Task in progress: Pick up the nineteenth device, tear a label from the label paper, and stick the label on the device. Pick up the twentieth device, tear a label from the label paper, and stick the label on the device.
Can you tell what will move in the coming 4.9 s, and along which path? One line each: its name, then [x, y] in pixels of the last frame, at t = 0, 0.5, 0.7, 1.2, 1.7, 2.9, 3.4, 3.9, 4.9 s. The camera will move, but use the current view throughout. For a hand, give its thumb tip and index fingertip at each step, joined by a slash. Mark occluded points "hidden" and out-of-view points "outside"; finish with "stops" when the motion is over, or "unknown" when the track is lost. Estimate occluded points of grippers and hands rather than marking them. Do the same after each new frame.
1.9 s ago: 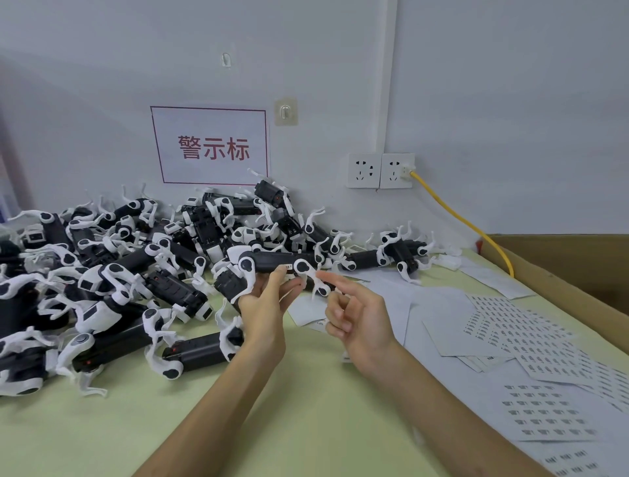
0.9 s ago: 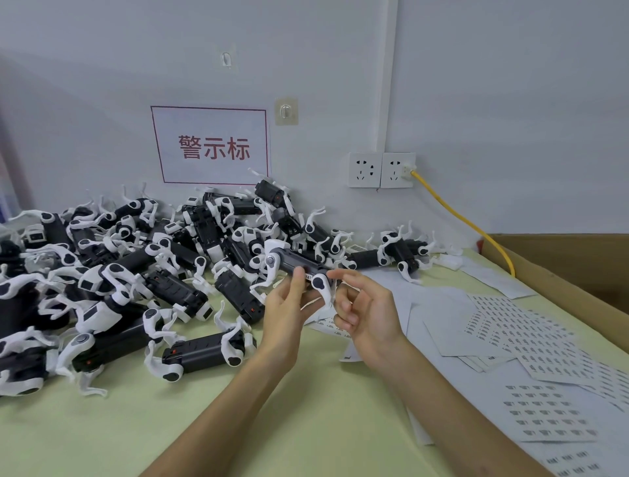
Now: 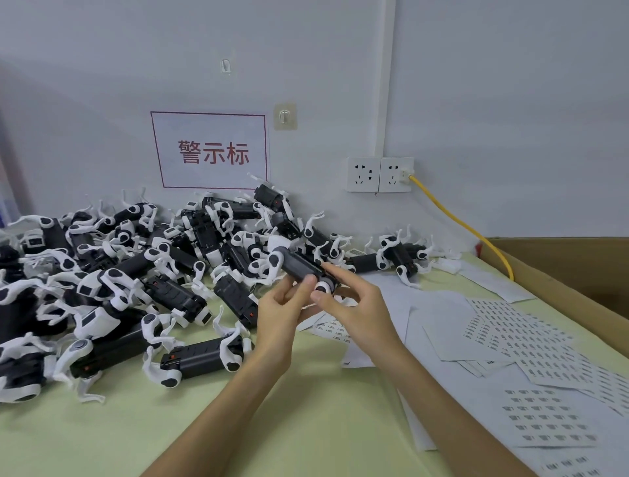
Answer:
black and white robot dog toy: [302, 268] [305, 267] [310, 269] [496, 221] hidden hidden hidden hidden hidden
black and white robot dog toy: [237, 300] [237, 300] [237, 300] [237, 300] [237, 300] [330, 268] [318, 274] [341, 291] [289, 274]
left hand: [312, 277]/[319, 287] [306, 280]/[314, 283] [306, 292]/[311, 284] [271, 286]/[272, 272] [269, 294]/[288, 283] [322, 303]/[336, 304] [310, 274]/[329, 274] [336, 290]/[332, 307] [290, 264]/[308, 273]
right hand: [312, 289]/[322, 259] [318, 290]/[319, 265] [329, 282]/[326, 271] [506, 244]/[488, 238] [427, 261]/[416, 256] [338, 285]/[343, 269] [326, 284]/[328, 265] [333, 276]/[341, 276] [350, 377]/[340, 339]

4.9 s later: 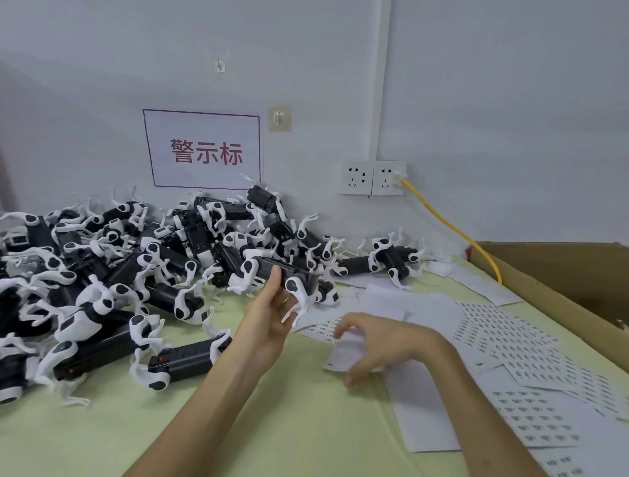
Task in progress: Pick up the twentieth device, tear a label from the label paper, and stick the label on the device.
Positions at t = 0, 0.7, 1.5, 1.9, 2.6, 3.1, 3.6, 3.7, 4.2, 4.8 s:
black and white robot dog toy: [282, 275] [313, 286] [297, 279] [313, 288] [322, 302] [327, 305] [331, 310] [330, 310] [295, 275] [324, 297]
white glossy label sheet: [366, 327] [362, 303] [330, 296] [341, 302] [345, 316] [349, 317] [351, 323] [350, 323] [317, 344] [315, 364]
left hand: [283, 265]/[301, 274] [306, 268]/[331, 276] [295, 267]/[317, 266] [313, 274]/[336, 278] [321, 294]/[338, 302] [329, 301]/[331, 316] [337, 303]/[340, 320] [334, 301]/[340, 312] [297, 269]/[306, 283] [316, 284]/[343, 290]
right hand: [341, 379]/[331, 341] [365, 270]/[361, 264] [357, 270]/[365, 258] [348, 283]/[348, 267] [342, 286]/[340, 279] [353, 281]/[346, 285] [368, 267]/[364, 265] [369, 267]/[364, 263] [369, 275]/[358, 247] [350, 289]/[341, 252]

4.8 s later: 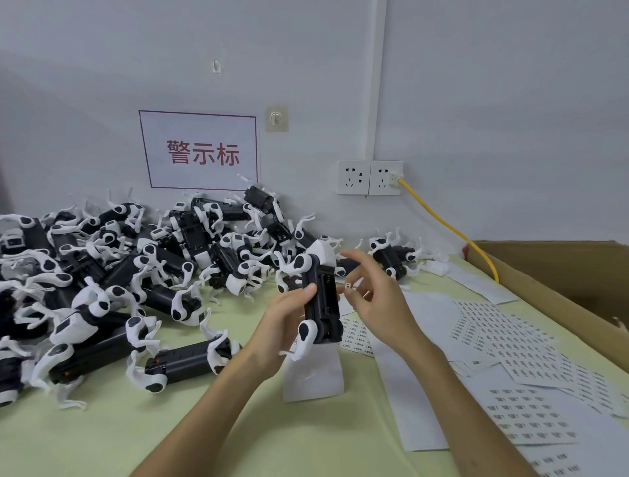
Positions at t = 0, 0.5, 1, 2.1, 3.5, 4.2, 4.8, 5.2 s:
black and white robot dog toy: [321, 297] [320, 296] [322, 295] [326, 302] [279, 266] [274, 269] [270, 272] [270, 273]
left hand: [313, 285]/[340, 290] [310, 278]/[339, 280] [315, 277]/[347, 277] [325, 296]/[338, 306] [286, 273]/[291, 278] [292, 276]/[300, 276] [288, 278]/[287, 281] [286, 280]/[286, 281]
right hand: [347, 288]/[338, 252] [350, 293]/[336, 252] [342, 279]/[334, 286] [339, 285]/[340, 288] [302, 306]/[285, 278] [301, 304]/[283, 278] [299, 306]/[281, 283] [298, 306]/[278, 282]

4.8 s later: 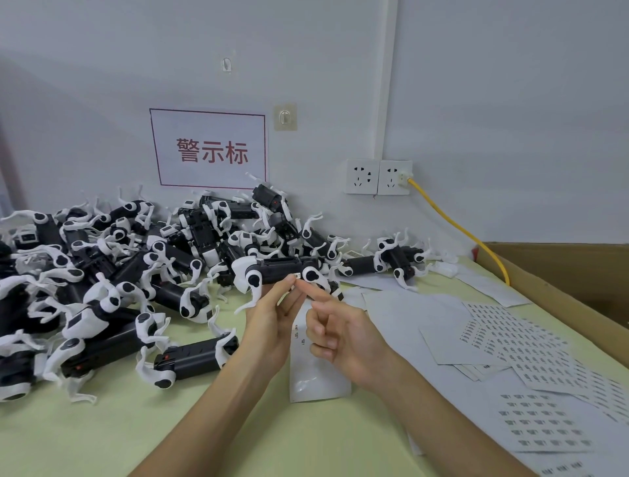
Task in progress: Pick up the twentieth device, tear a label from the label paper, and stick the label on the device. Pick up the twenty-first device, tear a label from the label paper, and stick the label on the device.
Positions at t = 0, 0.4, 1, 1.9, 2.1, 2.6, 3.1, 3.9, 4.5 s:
black and white robot dog toy: [279, 270] [278, 271] [268, 270] [293, 270] [292, 271] [315, 276] hidden hidden hidden
black and white robot dog toy: [195, 359] [195, 359] [195, 359] [195, 359] [195, 359] [195, 359] [195, 359] [245, 340] [278, 327]
left hand: [296, 277]/[296, 280] [294, 279]/[294, 280] [285, 272]/[284, 272] [293, 268]/[311, 282] [307, 277]/[307, 289] [318, 299]/[330, 293] [313, 306]/[328, 302] [233, 324]/[234, 317] [256, 274]/[241, 286]
right hand: [307, 305]/[289, 282] [306, 305]/[286, 281] [321, 295]/[299, 278] [318, 284]/[321, 264] [316, 286]/[318, 268] [336, 277]/[336, 277] [464, 253]/[439, 250] [382, 262]/[368, 264] [334, 294]/[324, 276]

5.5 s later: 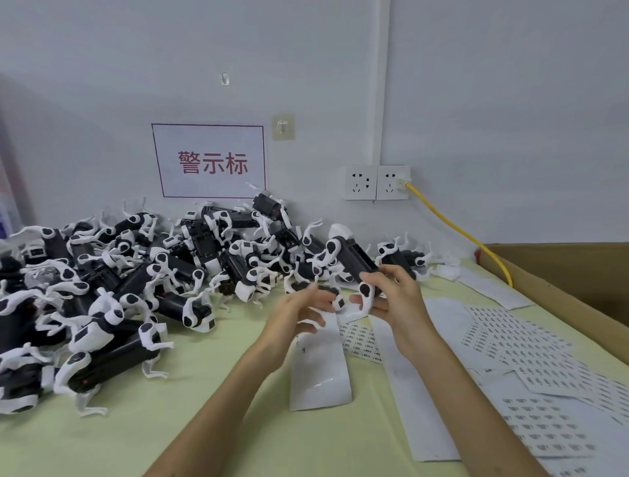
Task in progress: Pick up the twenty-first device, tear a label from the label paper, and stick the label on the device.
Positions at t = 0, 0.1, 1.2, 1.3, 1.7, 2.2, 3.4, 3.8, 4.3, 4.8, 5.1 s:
black and white robot dog toy: [354, 260] [344, 266] [317, 281] [302, 280] [280, 284] [279, 267] [274, 269] [277, 268] [290, 271] [299, 275] [295, 274]
white glossy label sheet: [319, 362] [319, 362] [319, 362] [319, 362] [318, 355] [331, 308] [325, 318] [326, 323] [327, 331] [327, 335] [322, 333]
left hand: [314, 284]/[334, 301] [334, 283]/[353, 295] [315, 277]/[325, 288] [297, 271]/[310, 281] [272, 271]/[286, 292] [263, 258]/[298, 261] [266, 260]/[298, 261] [268, 258]/[297, 258] [275, 260]/[308, 265] [287, 265]/[317, 273] [281, 264]/[314, 270]
right hand: [358, 275]/[368, 271] [351, 277]/[358, 276] [340, 283]/[334, 282] [339, 293]/[336, 290] [328, 330]/[323, 314] [341, 291]/[340, 285] [327, 293]/[325, 284] [328, 300]/[327, 291] [336, 298]/[332, 302] [335, 295]/[332, 303] [346, 288]/[340, 295]

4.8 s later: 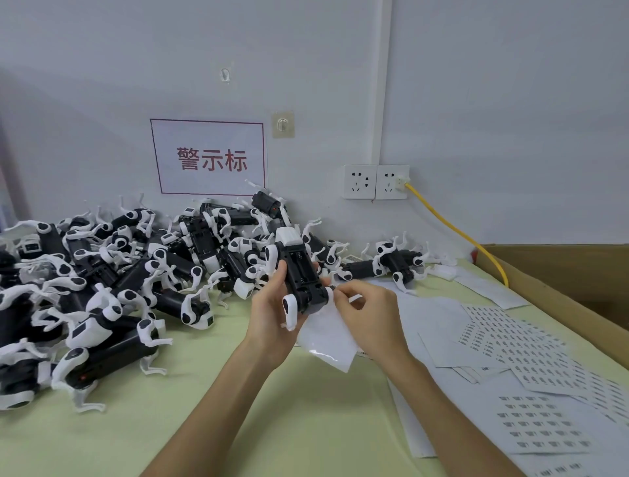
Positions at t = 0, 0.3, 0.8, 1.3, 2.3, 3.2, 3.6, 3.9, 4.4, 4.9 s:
black and white robot dog toy: [300, 272] [295, 272] [273, 264] [270, 263] [325, 290] [298, 266] [295, 263] [296, 262] [292, 265] [291, 267]
white glossy label sheet: [328, 332] [324, 330] [342, 354] [341, 359] [336, 376] [346, 369] [328, 373] [328, 373] [323, 374] [317, 378]
left hand: [288, 262]/[318, 270] [282, 261]/[315, 267] [267, 246]/[303, 254] [263, 248]/[299, 252] [323, 279]/[329, 302] [295, 266]/[304, 267] [295, 267]/[306, 274] [303, 271]/[313, 270] [305, 274]/[308, 273] [305, 276]/[300, 278]
right hand: [335, 293]/[332, 301] [346, 286]/[340, 293] [337, 277]/[340, 288] [330, 282]/[335, 294] [330, 300]/[331, 302] [346, 274]/[339, 271] [316, 296]/[299, 275] [320, 295]/[300, 273] [318, 296]/[300, 275] [318, 295]/[298, 277]

